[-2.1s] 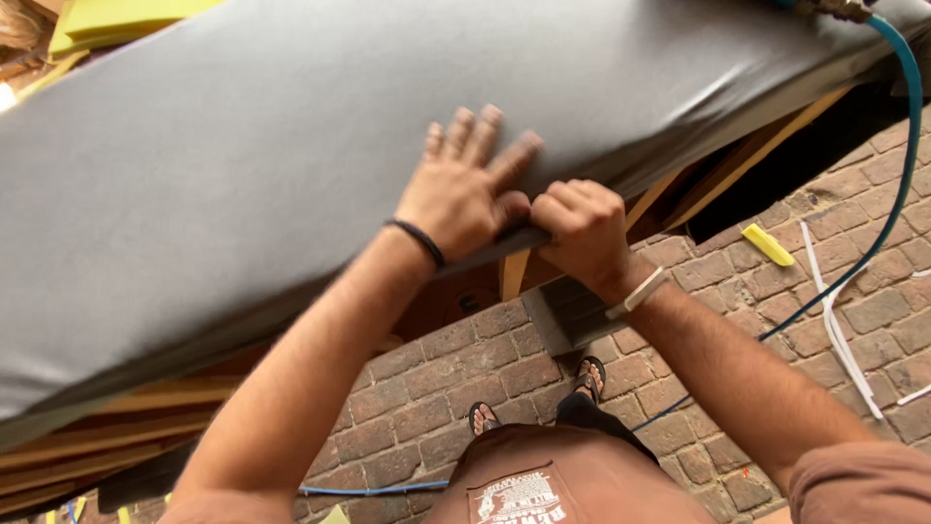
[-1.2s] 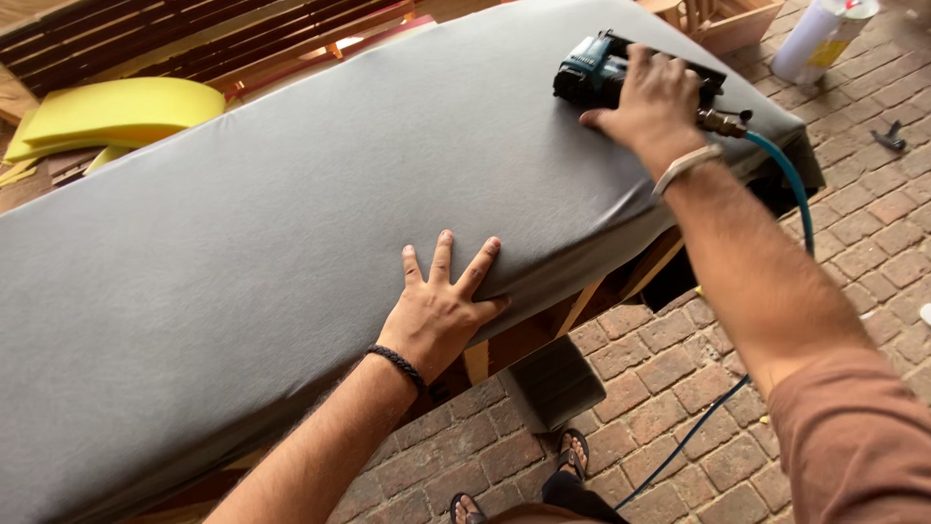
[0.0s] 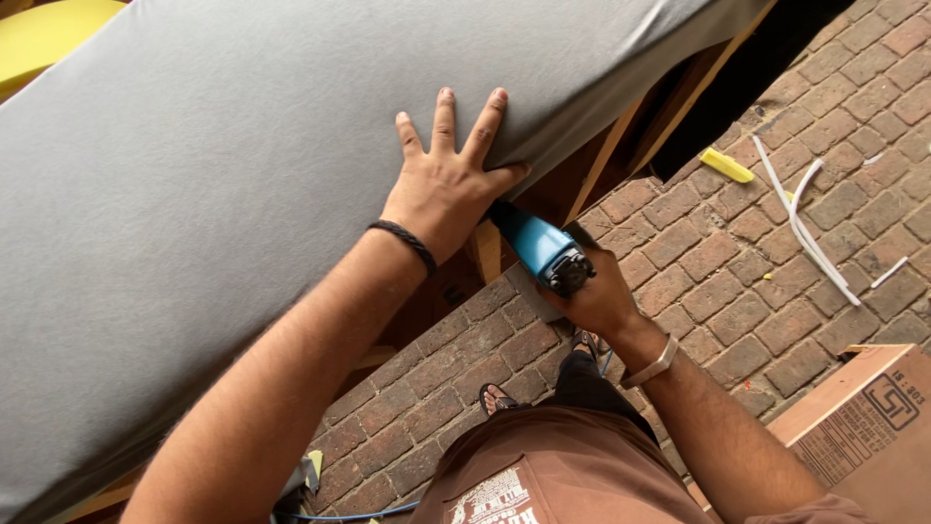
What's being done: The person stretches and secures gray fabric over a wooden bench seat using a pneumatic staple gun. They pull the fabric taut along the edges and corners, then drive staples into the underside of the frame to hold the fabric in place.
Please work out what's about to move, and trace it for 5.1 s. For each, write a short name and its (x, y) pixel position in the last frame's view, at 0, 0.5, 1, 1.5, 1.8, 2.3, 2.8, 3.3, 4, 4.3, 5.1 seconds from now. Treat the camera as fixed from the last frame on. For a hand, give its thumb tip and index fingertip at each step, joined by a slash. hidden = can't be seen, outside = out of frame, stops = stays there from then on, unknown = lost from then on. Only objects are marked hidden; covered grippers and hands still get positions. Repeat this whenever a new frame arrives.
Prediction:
teal pneumatic staple gun: (547, 258) (625, 220) (720, 83) (705, 69) (694, 152) (690, 127) (759, 89) (786, 28) (776, 53) (743, 53) (672, 137)
gray upholstery fabric: (276, 182) (319, 139) (380, 91) (383, 43) (379, 43) (420, 22) (439, 6) (432, 4) (414, 16) (399, 32) (392, 58)
left hand: (470, 198)/(526, 165) (533, 93)/(530, 29) (617, 66)/(632, 12) (604, 77)/(634, 64) (598, 68)/(626, 60) (641, 30)/outside outside outside outside outside (527, 112)/(522, 46)
right hand: (538, 283)/(544, 275) (593, 243)/(599, 234) (655, 83)/(661, 69) (636, 100)/(643, 93) (642, 175)/(643, 164) (630, 171)/(631, 159) (688, 146)/(695, 127) (730, 69)/(730, 13) (709, 88)/(682, 102) (690, 82)/(664, 99) (637, 199)/(636, 133)

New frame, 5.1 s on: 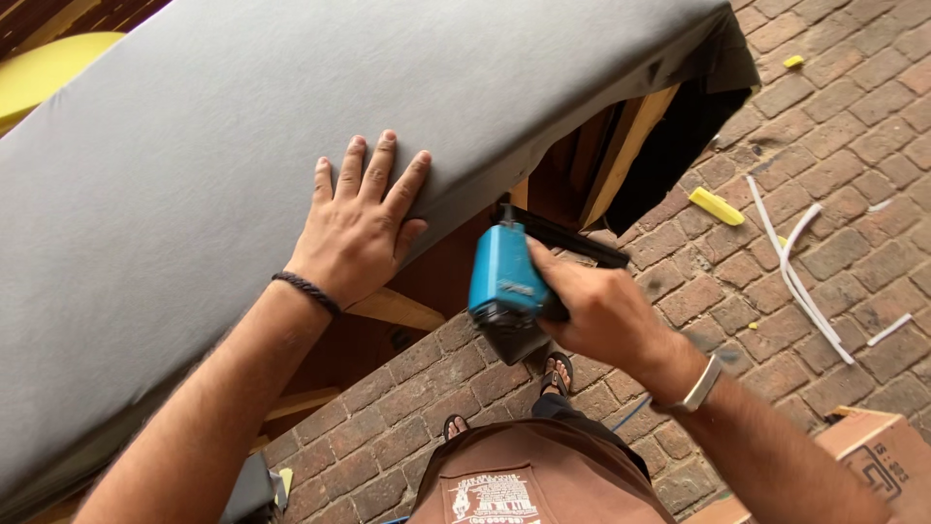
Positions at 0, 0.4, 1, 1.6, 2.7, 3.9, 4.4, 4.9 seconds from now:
teal pneumatic staple gun: (532, 274) (525, 257) (446, 331) (454, 343) (386, 356) (228, 468) (221, 482) (226, 473)
gray upholstery fabric: (276, 175) (226, 196) (185, 259) (162, 258) (64, 330) outside outside outside
left hand: (422, 218)/(419, 153) (423, 218)/(423, 157) (408, 179)/(434, 159) (301, 248)/(304, 193) (267, 303)/(313, 251) (106, 328)/(82, 281) (118, 320)/(94, 276) (134, 309)/(112, 264)
right hand: (535, 304)/(533, 240) (541, 269)/(538, 256) (437, 330)/(426, 324) (438, 346)/(437, 340) (396, 382)/(383, 333) (213, 478)/(219, 474) (200, 481)/(203, 477) (209, 470)/(212, 467)

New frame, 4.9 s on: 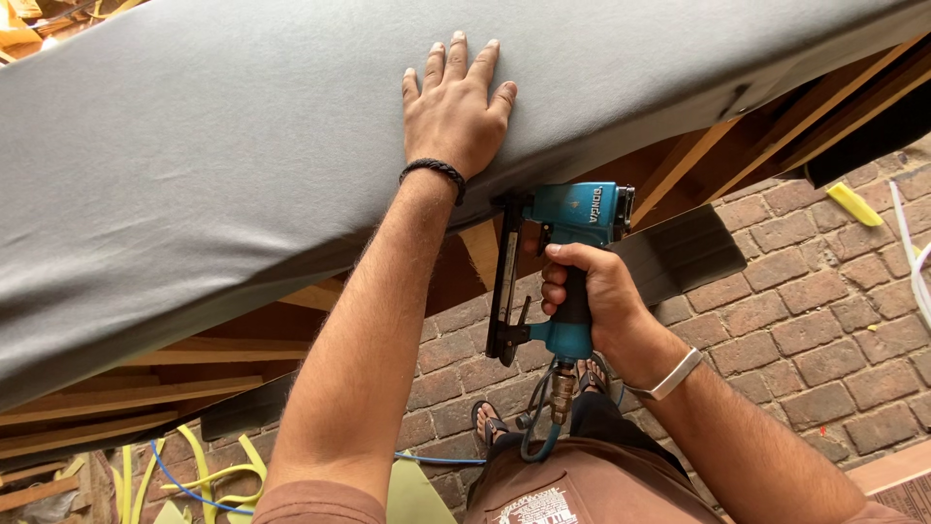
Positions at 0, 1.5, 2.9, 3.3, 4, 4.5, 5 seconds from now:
teal pneumatic staple gun: (561, 259) (662, 30) (497, 93) (377, 144) (406, 183) stops
gray upholstery fabric: (335, 131) (457, 38) (244, 190) (77, 290) (80, 330) (88, 289) (179, 245)
left hand: (508, 86)/(489, 42) (507, 156)/(467, 104) outside outside (101, 443)/(62, 423) (99, 436)/(74, 423) (124, 398)/(139, 389)
right hand: (553, 249)/(538, 253) (689, 85)/outside (504, 157)/(486, 85) (358, 205)/(338, 144) (74, 425)/(69, 424) (91, 444)/(93, 422) (100, 383)/(141, 355)

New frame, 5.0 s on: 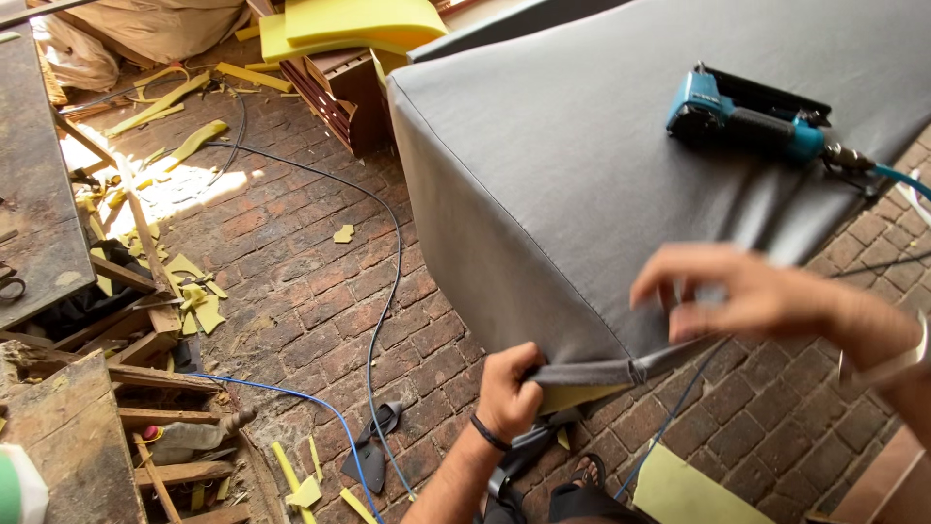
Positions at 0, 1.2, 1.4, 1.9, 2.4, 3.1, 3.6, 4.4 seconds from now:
teal pneumatic staple gun: (745, 116) (745, 116) (745, 116) (745, 116) (745, 116) (745, 116) (736, 115) (751, 423)
gray upholstery fabric: (626, 182) (650, 164) (642, 217) (705, 224) (743, 228) (728, 197) (714, 168) (704, 204)
left hand: (531, 382)/(534, 372) (610, 384)/(604, 359) (635, 406)/(595, 403) (630, 394)/(606, 411) (689, 371)/(668, 339) (685, 383)/(678, 295) (652, 378)/(672, 287) (642, 391)/(691, 285)
right hand: (656, 314)/(645, 291) (523, 354)/(493, 307) (710, 401)/(669, 382) (645, 370)/(637, 406) (670, 444)/(658, 433) (637, 408)/(624, 409) (757, 159)/(791, 94) (743, 464)/(745, 438)

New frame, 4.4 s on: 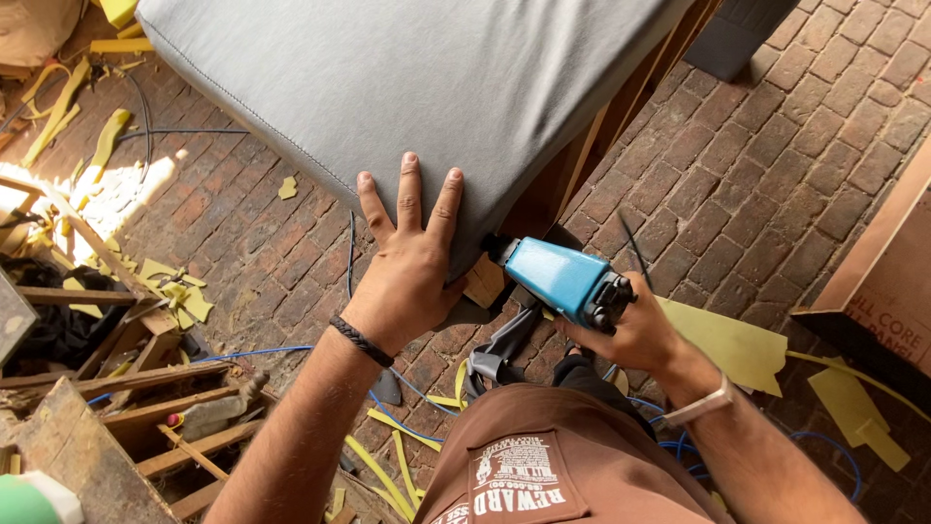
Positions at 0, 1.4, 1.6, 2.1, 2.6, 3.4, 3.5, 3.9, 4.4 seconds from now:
teal pneumatic staple gun: (570, 285) outside outside outside outside outside outside outside (662, 90)
gray upholstery fabric: (436, 87) outside outside outside outside outside outside outside outside
left hand: (454, 293)/(456, 179) (490, 120)/(490, 60) (520, 114)/(518, 71) (521, 74)/(513, 78) (566, 91)/(548, 83) (558, 87)/(574, 49) (558, 87)/(572, 46) (556, 74)/(574, 38) (560, 90)/(587, 32)
right hand: (561, 327)/(559, 302) outside outside (556, 35)/(568, 17) (573, 27)/(613, 24) unknown

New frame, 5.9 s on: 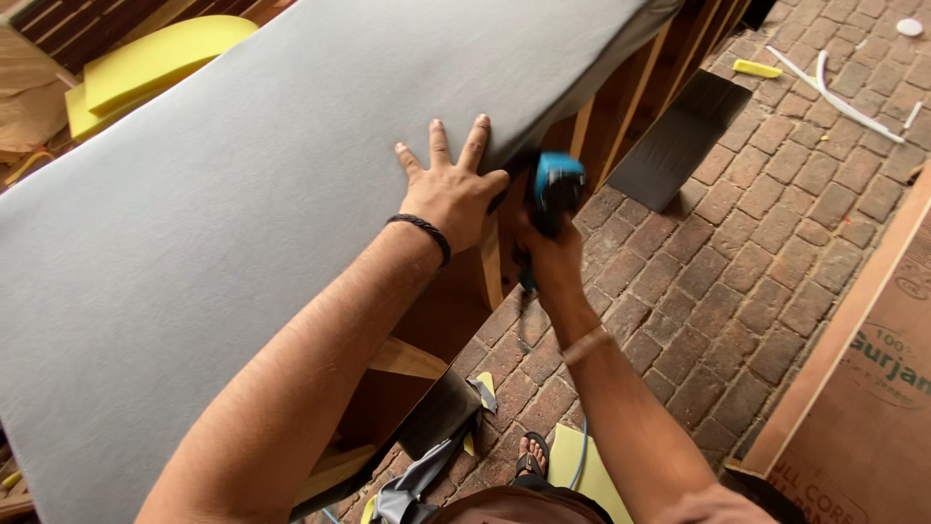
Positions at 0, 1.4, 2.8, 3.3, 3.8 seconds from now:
teal pneumatic staple gun: (550, 204) (585, 129) (601, 146) (628, 73) (646, 36)
gray upholstery fabric: (284, 204) (327, 106) (404, 78) (411, 11) outside
left hand: (479, 212)/(505, 183) (504, 93)/(497, 43) (506, 104)/(567, 18) outside outside
right hand: (518, 221)/(525, 212) (558, 121)/(554, 123) (585, 169)/(580, 153) (652, 94)/(641, 45) (670, 40)/(638, 2)

